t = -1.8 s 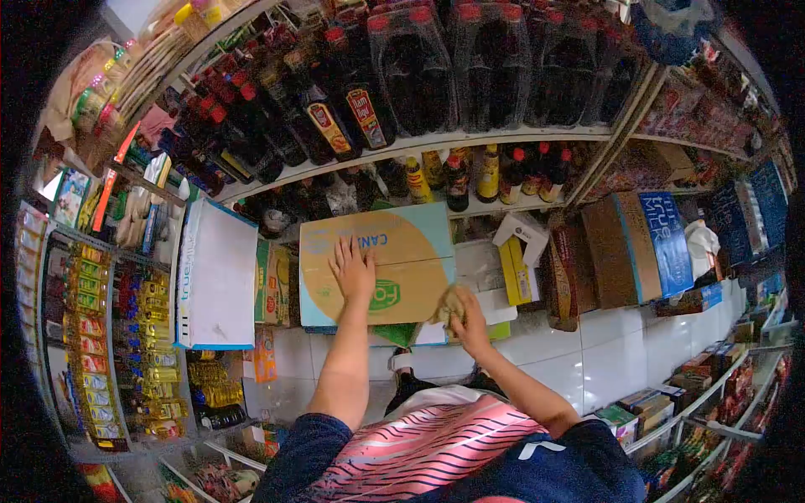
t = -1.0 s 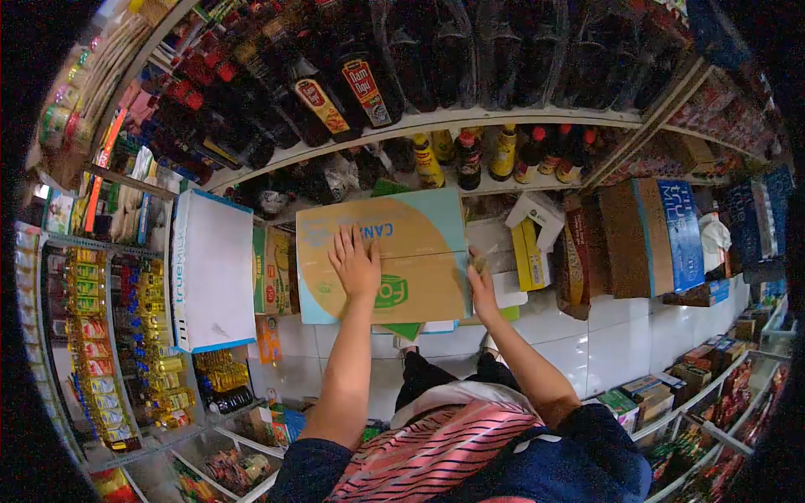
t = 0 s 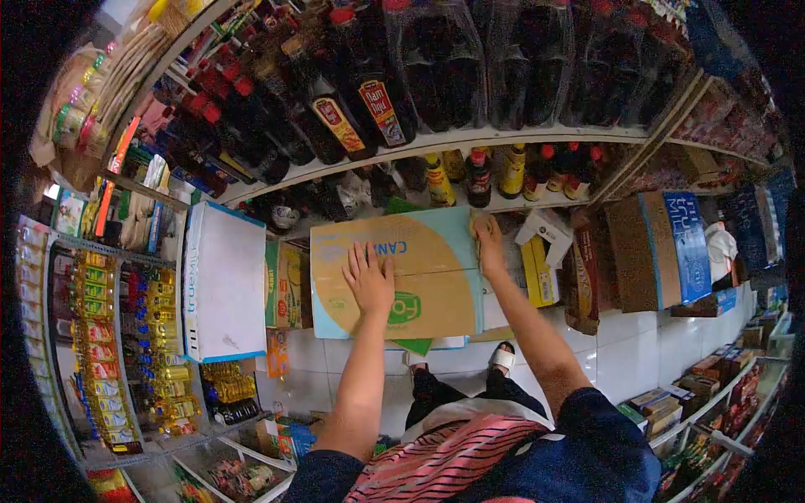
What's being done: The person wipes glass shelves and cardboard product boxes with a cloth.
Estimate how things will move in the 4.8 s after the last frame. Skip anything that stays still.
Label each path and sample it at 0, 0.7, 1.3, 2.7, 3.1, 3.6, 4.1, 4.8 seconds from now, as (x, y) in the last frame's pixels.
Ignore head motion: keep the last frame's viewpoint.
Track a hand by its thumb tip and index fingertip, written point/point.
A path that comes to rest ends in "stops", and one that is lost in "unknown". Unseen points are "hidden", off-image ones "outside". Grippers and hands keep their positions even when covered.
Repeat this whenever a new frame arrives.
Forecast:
olive-green cleaning cloth: (478, 223) (484, 298) (443, 296) hidden hidden hidden hidden hidden
left hand: (388, 260)/(367, 243) (388, 262)/(369, 246) (389, 267)/(374, 248) (455, 204)/(450, 189) (461, 203)/(456, 195) (483, 207)/(480, 204) (473, 202)/(473, 202) (332, 227)/(338, 228)
right hand: (480, 224)/(484, 214) (490, 295)/(482, 284) (431, 308)/(454, 286) (432, 282)/(445, 254) stops

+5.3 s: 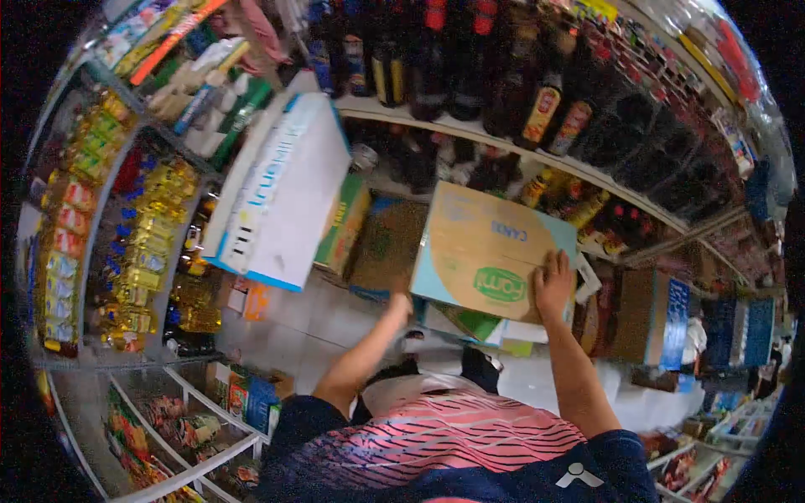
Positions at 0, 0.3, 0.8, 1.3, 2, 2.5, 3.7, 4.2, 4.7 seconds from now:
olive-green cleaning cloth: hidden (414, 314) (434, 357) (416, 382) (234, 238) (292, 102) (286, 94) (222, 183) (230, 291)
left hand: (401, 276)/(412, 282) (404, 294)/(409, 298) (427, 327)/(442, 339) (379, 365)/(409, 370) (216, 248)/(217, 237) (218, 249)/(218, 236) (221, 251)/(220, 247) (217, 250)/(217, 244) (243, 233)/(244, 193)
right hand: (539, 271)/(553, 251) (539, 275)/(556, 258) (434, 386)/(441, 350) (418, 394)/(417, 373) (242, 235)/(235, 226) (292, 104)/(296, 95) (279, 97)/(286, 87) (226, 192)/(224, 173) (246, 297)/(239, 289)

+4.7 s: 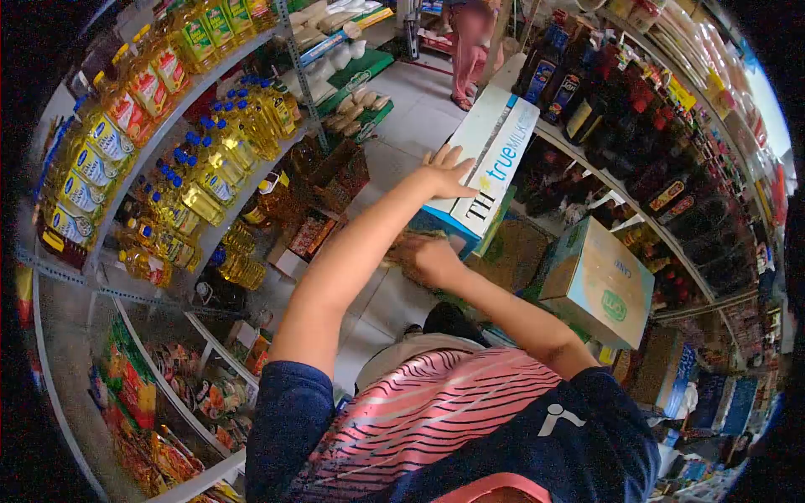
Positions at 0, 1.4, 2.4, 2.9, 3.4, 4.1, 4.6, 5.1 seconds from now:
olive-green cleaning cloth: (400, 251) (477, 242) (527, 146) (503, 189) (502, 197) (507, 202) (413, 166) (421, 203)
left hand: (476, 197)/(470, 159) (474, 185)/(472, 158) (477, 184)/(478, 158) (474, 183)/(473, 159) (470, 185)/(474, 158) (476, 182)/(468, 149) (424, 173)/(418, 147) (425, 197)/(430, 192)
right hand: (424, 263)/(414, 253) (476, 247)/(482, 234) (529, 156)/(528, 147) (499, 196)/(505, 187) (496, 207)/(501, 198) (513, 188)/(510, 182) (432, 180)/(433, 157) (433, 184)/(433, 162)

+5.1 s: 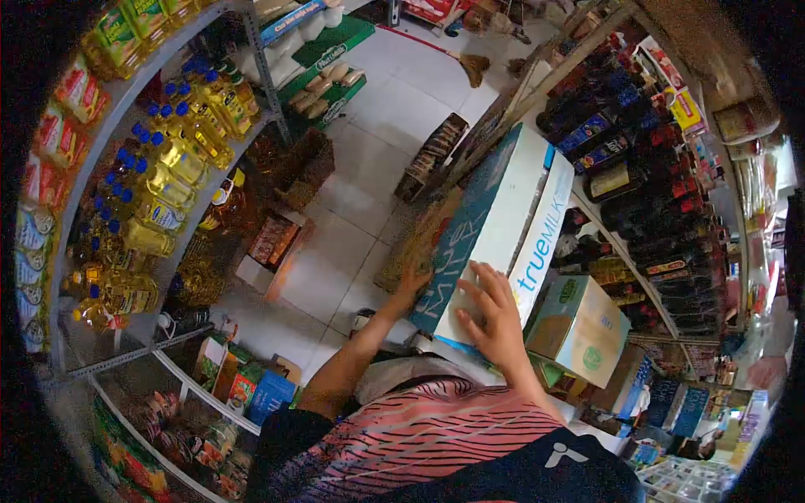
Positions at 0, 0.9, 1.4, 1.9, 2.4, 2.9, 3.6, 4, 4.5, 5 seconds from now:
olive-green cleaning cloth: (420, 270) hidden hidden (503, 409) outside outside outside outside outside outside
left hand: (428, 267)/(430, 253) (504, 175)/(509, 172) (386, 283)/(388, 275) (510, 384)/(512, 379) outside outside outside outside outside outside
right hand: (462, 313)/(465, 283) (480, 311)/(485, 286) (482, 341)/(485, 327) (501, 432)/(524, 409) outside outside outside outside outside outside

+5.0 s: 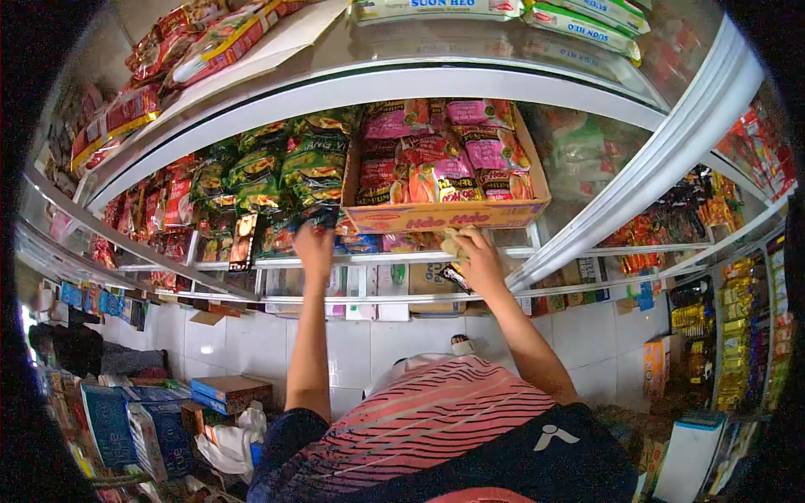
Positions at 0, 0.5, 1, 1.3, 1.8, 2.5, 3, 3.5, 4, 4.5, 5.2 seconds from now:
olive-green cleaning cloth: (458, 241) (414, 247) (472, 244) (419, 249) (400, 253) (404, 250) (496, 240) (435, 260) (353, 247) (318, 232) (485, 252)
left hand: (331, 233)/(308, 221) (348, 238)/(325, 223) (350, 239)/(325, 223) (349, 238)/(325, 223) (350, 239)/(324, 223) (348, 238)/(326, 223) (348, 241)/(326, 225) (443, 265)/(430, 245) (375, 246)/(350, 238) (336, 240)/(314, 225) (486, 253)/(476, 243)
right hand: (466, 257)/(460, 239) (405, 264)/(404, 255) (450, 254)/(454, 245) (406, 263)/(403, 249) (379, 264)/(379, 253) (387, 266)/(386, 250) (473, 242)/(482, 232) (461, 249)/(457, 234) (498, 243)/(498, 244) (496, 237)/(496, 240) (497, 236)/(495, 238)

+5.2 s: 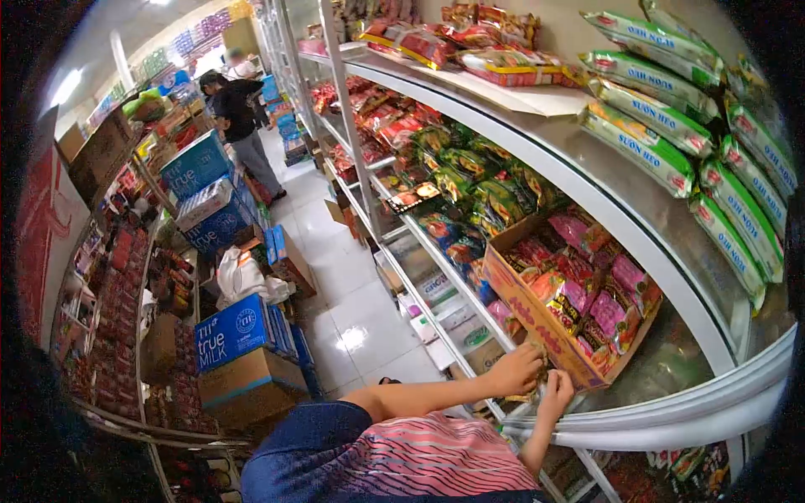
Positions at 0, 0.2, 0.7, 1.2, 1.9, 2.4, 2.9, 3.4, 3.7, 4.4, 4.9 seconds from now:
olive-green cleaning cloth: (533, 371) (501, 326) (515, 358) (471, 193) (549, 160) (594, 142) hidden hidden hidden hidden hidden
left hand: (533, 374)/(535, 359) (501, 332)/(500, 321) (515, 368)/(516, 357) (484, 215)/(479, 182) (704, 314)/(708, 279) (600, 176)/(593, 148) (672, 257)/(670, 226) (722, 340)/(717, 312) (642, 256)/(658, 215) (673, 260)/(671, 246) (710, 315)/(700, 295)
right hand: (552, 372)/(550, 373) (551, 373)/(548, 374) (545, 372)/(543, 374) (628, 438)/(632, 413) (734, 358)/(741, 336) (733, 362)/(737, 346) (706, 409)/(712, 382) (703, 434)/(709, 397) (698, 437)/(707, 405) (702, 426)/(701, 396) (701, 426)/(700, 397)

